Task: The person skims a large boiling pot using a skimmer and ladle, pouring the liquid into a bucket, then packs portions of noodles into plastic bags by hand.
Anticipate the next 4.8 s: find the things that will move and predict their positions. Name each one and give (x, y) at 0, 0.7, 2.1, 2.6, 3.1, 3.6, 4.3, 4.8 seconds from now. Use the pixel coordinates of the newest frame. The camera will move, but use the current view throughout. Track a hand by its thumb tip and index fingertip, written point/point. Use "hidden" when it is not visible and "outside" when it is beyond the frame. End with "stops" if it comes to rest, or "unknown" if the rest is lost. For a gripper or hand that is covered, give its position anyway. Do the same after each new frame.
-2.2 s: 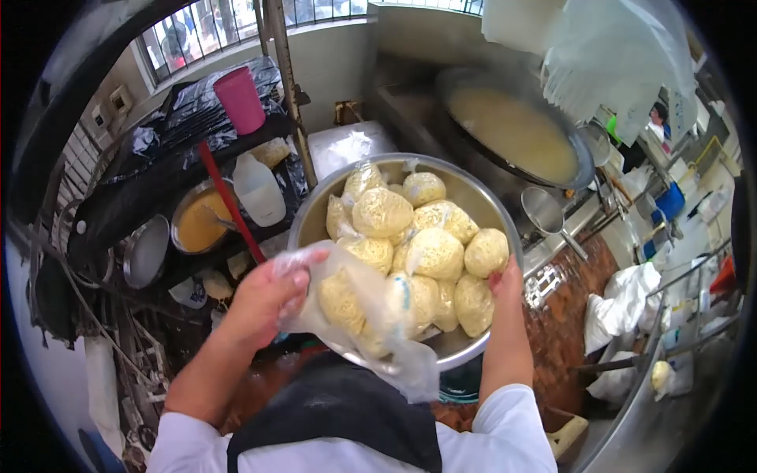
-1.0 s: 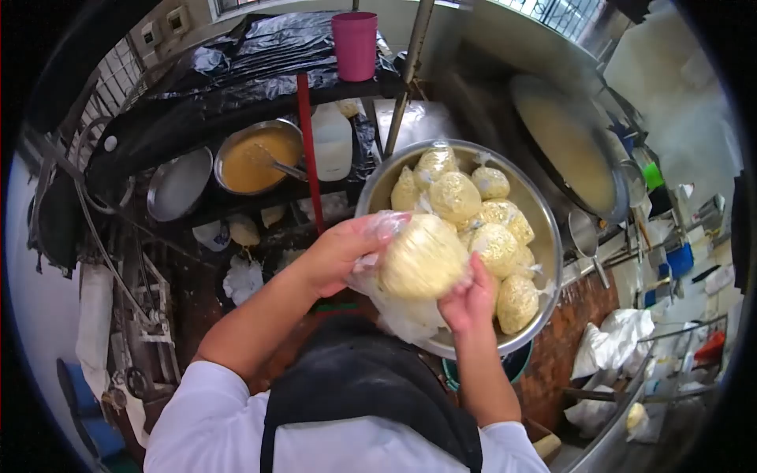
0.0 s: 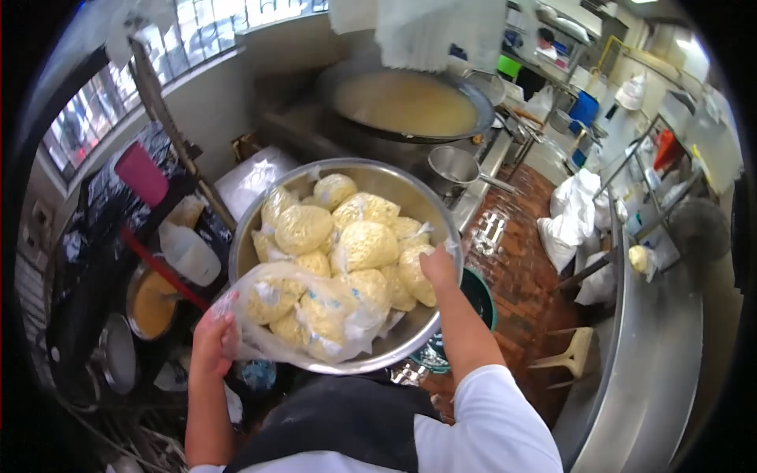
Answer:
translucent plastic carrier bag: (310, 312) (302, 314) (283, 313) (268, 309) (275, 320) (259, 321) (267, 315) (257, 315)
tied packet of yellow noodles: (328, 319) (323, 316) (306, 307) (286, 305) (292, 318) hidden hidden hidden
tied packet of yellow noodles: (419, 274) (414, 279) (271, 330) (271, 327) (269, 337) (264, 339) (257, 340) (250, 341)
tied packet of yellow noodles: (367, 246) (367, 246) (361, 244) (365, 244) (369, 237) (278, 316) (277, 298) (273, 300)
left hand: (231, 317)/(235, 300) (242, 335)/(244, 333) (228, 334)/(242, 307) (230, 345)/(251, 307) (212, 322)/(240, 296) (200, 306)/(237, 281) (203, 313)/(237, 297) (184, 325)/(221, 305)
right hand: (424, 256)/(438, 250) (417, 261)/(417, 259) (366, 228)/(385, 234) (379, 230)/(369, 234) (383, 220)/(358, 216) (308, 278)/(312, 262) (297, 232)/(317, 203) (310, 223)/(312, 204)

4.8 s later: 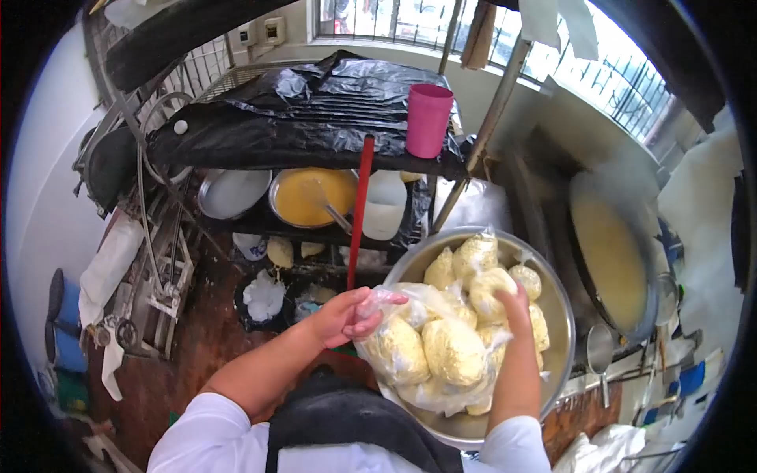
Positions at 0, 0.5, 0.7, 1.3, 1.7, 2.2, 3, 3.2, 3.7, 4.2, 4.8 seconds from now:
translucent plastic carrier bag: (431, 348) (443, 353) (442, 354) (432, 351) (443, 356) (534, 319) (522, 316) (519, 318) (514, 321) (507, 316) (510, 314)
tied packet of yellow noodles: (395, 350) (406, 354) (406, 355) (392, 340) (402, 337) hidden hidden hidden hidden hidden hidden
tied packet of yellow noodles: (454, 351) (464, 358) (462, 358) (467, 363) (471, 368) (565, 324) (545, 317) (543, 319) (542, 321) (534, 316) hidden
tied packet of yellow noodles: (492, 293) (524, 324) (532, 330) (429, 327) (439, 331) (537, 287) (515, 294) (512, 294) (511, 296) (500, 294) (505, 292)
tied packet of yellow noodles: hidden hidden hidden hidden hidden (484, 397) (466, 375) (465, 375) (464, 379) (444, 382) (533, 325)
left hand: (364, 289)/(403, 302) (382, 293)/(415, 304) (390, 288)/(425, 297) (392, 294)/(420, 301) (445, 283)/(451, 288) (560, 213)/(555, 224) (527, 253)/(529, 257) (523, 250)/(526, 258) (524, 247)/(526, 263) (523, 246)/(527, 261) (518, 240)/(524, 258)
right hand: (494, 293)/(506, 279) (540, 344)/(533, 326) (552, 348)/(542, 326) (469, 392)/(467, 394) (527, 369)/(512, 383) (625, 299)/(610, 304) (454, 392)/(475, 367) (453, 392)/(469, 375) (471, 379)/(484, 376) (487, 380)/(487, 387) (534, 344)/(534, 355)

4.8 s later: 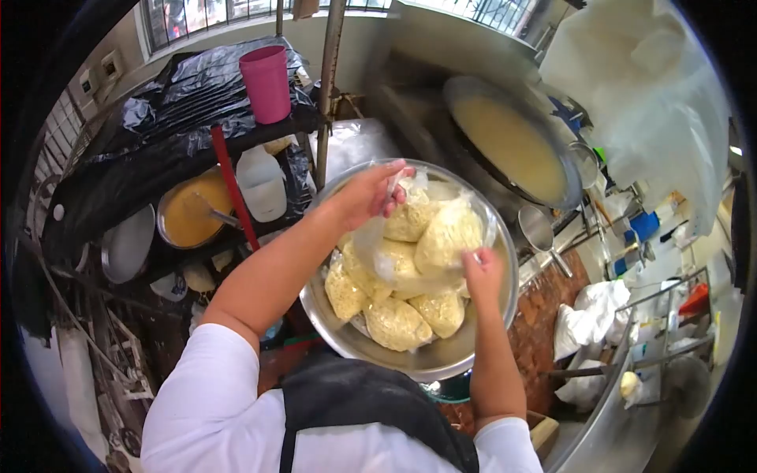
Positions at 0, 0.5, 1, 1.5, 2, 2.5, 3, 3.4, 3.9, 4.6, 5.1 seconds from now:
translucent plastic carrier bag: (423, 234) (430, 241) (447, 267) (423, 299) (417, 304) (406, 309) (385, 316) (386, 303) (414, 293) (416, 293) (400, 304)
tied packet of yellow noodles: (408, 215) (418, 223) (423, 252) (397, 284) (392, 287) (382, 290) (361, 298) (353, 289) (374, 278) (379, 277) hidden
tied packet of yellow noodles: (450, 236) (468, 250) (552, 256) (461, 301) (453, 302) (437, 306) (384, 325) (393, 320) (446, 307) (451, 305) (425, 321)
tied packet of yellow noodles: (472, 277) (472, 277) (472, 277) (472, 277) (468, 269) (531, 249) (423, 284) (396, 283) (425, 283) stops
tied packet of yellow noodles: (450, 236) (450, 236) (450, 236) (450, 236) (450, 236) (450, 236) (450, 236) (450, 236) (451, 236) (491, 259) (390, 287)
left hand: (398, 160)/(414, 174) (406, 166)/(420, 179) (383, 165)/(420, 192) (336, 268)/(367, 273) (335, 255)/(371, 262) (335, 252)/(374, 262) (334, 247)/(377, 256) (320, 250)/(371, 261) (323, 264)/(365, 270) (328, 249)/(368, 264) (321, 241)/(366, 250)
right hand: (465, 252)/(471, 262) (493, 255)/(492, 260) (573, 257)/(559, 274) (501, 265)/(497, 269) (467, 280)/(476, 285) (571, 250)/(571, 243) (457, 275)/(467, 258) (412, 313)/(412, 273) (441, 251)/(445, 215) (510, 256)/(495, 249) (435, 325)/(467, 276)

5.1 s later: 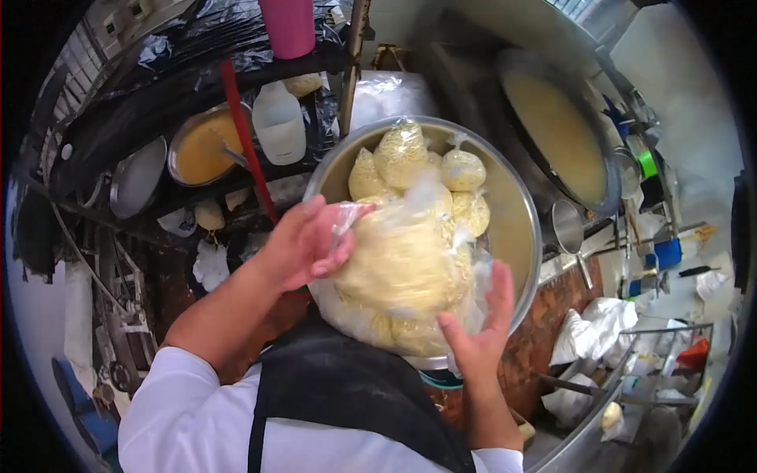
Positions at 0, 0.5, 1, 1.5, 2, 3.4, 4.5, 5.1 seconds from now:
translucent plastic carrier bag: (400, 290) (406, 291) (427, 283) (439, 282) (431, 284) (415, 296) (386, 280) (360, 280)
tied packet of yellow noodles: (420, 331) (425, 322) (447, 319) (458, 314) (453, 316) hidden hidden hidden
tied packet of yellow noodles: (396, 263) (371, 296) (377, 287) (389, 287) (380, 288) (365, 301) hidden hidden
tied packet of yellow noodles: hidden hidden hidden hidden (487, 270) (435, 292) (401, 311) (387, 304)
left hand: (317, 197)/(374, 215) (334, 228)/(377, 217) (328, 223)/(372, 220) (332, 222)/(367, 225) (330, 235)/(366, 233) (367, 266)/(387, 235) (376, 275)/(374, 264) (375, 310)/(363, 235)
right hand: (437, 321)/(487, 271) (453, 307)/(476, 283) (522, 337)/(504, 333) (463, 276)/(463, 278) (506, 264)/(508, 271) (520, 288)/(507, 287) (458, 215)/(394, 235) (433, 200)/(382, 214)

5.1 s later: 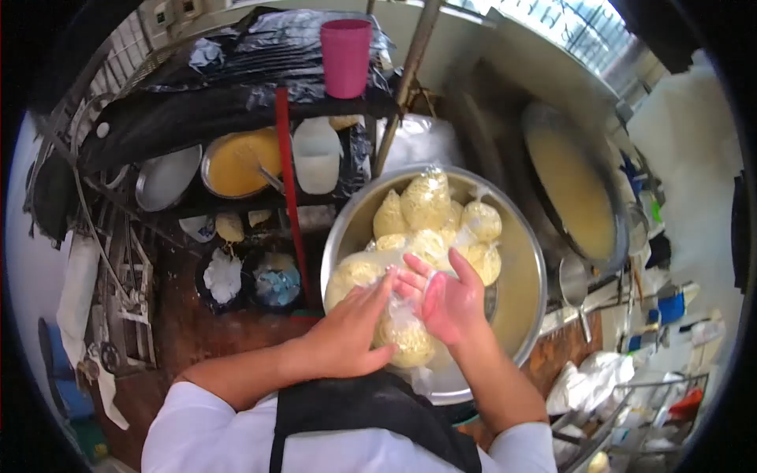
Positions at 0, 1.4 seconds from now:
translucent plastic carrier bag: (384, 313) (403, 327)
tied packet of yellow noodles: (406, 337) (409, 353)
left hand: (394, 341)/(394, 274) (384, 309)/(413, 265)
right hand: (457, 250)/(410, 258) (450, 276)/(411, 288)

